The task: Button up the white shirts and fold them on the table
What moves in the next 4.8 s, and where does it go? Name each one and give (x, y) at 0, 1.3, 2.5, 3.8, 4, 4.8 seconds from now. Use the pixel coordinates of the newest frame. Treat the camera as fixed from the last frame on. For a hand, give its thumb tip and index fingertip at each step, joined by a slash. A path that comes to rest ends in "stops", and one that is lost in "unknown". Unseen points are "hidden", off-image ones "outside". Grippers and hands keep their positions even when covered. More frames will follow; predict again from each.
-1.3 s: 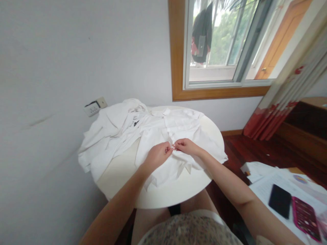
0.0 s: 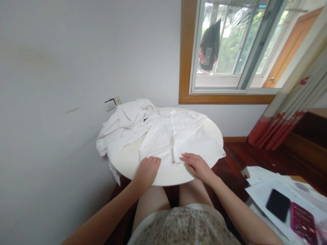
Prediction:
white collared button-up shirt: (175, 137) (176, 138) (178, 144) (177, 143) (176, 143) (177, 147)
left hand: (155, 165)/(160, 163) (136, 175)/(140, 161) (137, 180)/(141, 174) (175, 172)/(178, 169) (177, 186)/(177, 172) (183, 190)/(183, 189)
right hand: (189, 164)/(180, 158) (220, 158)/(215, 148) (232, 158)/(225, 155) (181, 150)/(182, 142) unknown

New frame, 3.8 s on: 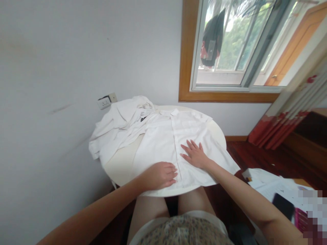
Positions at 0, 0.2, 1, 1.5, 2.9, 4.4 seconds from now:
white collared button-up shirt: (177, 148) (176, 148) (177, 152) (178, 157) (177, 159) (177, 161)
left hand: (175, 182)/(178, 178) (177, 199)/(177, 181) (185, 204)/(184, 203) (176, 139)/(177, 137) (169, 133)/(167, 128) (160, 136)/(155, 131)

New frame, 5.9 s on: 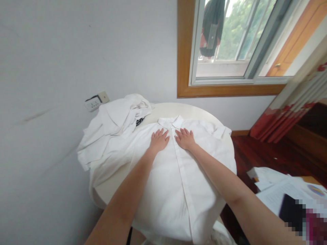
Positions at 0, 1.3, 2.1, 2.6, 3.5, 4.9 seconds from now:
left hand: (169, 137)/(168, 131) (170, 135)/(171, 130) (171, 135)/(173, 128) (174, 134)/(172, 129) (173, 135)/(172, 128) (158, 145)/(156, 137)
right hand: (176, 137)/(176, 130) (174, 135)/(173, 130) (173, 135)/(173, 130) (187, 129)/(189, 125) (179, 134)/(182, 128) (190, 131)/(188, 129)

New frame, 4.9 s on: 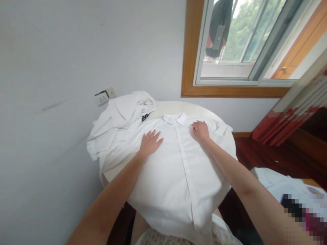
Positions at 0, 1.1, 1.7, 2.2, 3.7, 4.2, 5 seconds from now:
left hand: (162, 139)/(160, 132) (174, 132)/(174, 128) (169, 125)/(164, 120) (166, 125)/(165, 123) (112, 155)/(108, 149) (93, 172)/(92, 179) (174, 138)/(175, 136)
right hand: (194, 128)/(191, 126) (174, 142)/(174, 134) (173, 142)/(174, 135) (189, 132)/(193, 128) (173, 144)/(171, 138) stops

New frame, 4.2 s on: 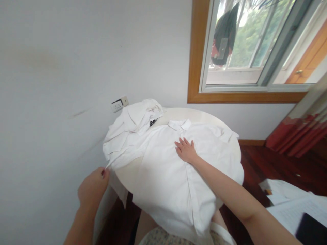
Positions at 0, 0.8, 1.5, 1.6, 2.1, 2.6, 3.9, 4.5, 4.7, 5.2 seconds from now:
left hand: (108, 169)/(106, 175) (178, 142)/(179, 140) (158, 130)/(160, 128) (153, 131)/(156, 130) (154, 136)/(154, 131) (152, 136)/(154, 131) (150, 135)/(150, 130) (155, 136)/(152, 132) (154, 136)/(153, 134) (158, 138)/(153, 132)
right hand: (177, 148)/(176, 142) (178, 148)/(176, 144) (178, 149)/(184, 152) (180, 149)/(183, 151) (194, 134)/(193, 138) (202, 141)/(200, 145) (217, 148)/(217, 148) (174, 135)/(172, 135) (157, 132)/(159, 132) (157, 126)/(158, 128)

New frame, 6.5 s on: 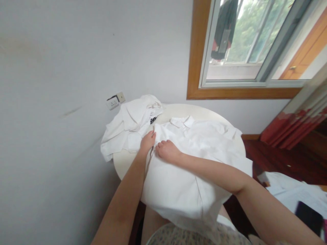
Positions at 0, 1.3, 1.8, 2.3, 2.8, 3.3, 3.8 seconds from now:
left hand: (155, 133)/(155, 132) (158, 145)/(152, 148) (151, 148)/(150, 147) (153, 136)/(148, 140) (153, 128)/(150, 126) (172, 138)/(167, 133) (172, 137)/(167, 132)
right hand: (158, 151)/(158, 151) (215, 146)/(217, 146) (216, 145)/(219, 148) (221, 151)/(224, 154) (217, 146)/(220, 149) (216, 146)/(219, 149) (212, 142)/(211, 142)

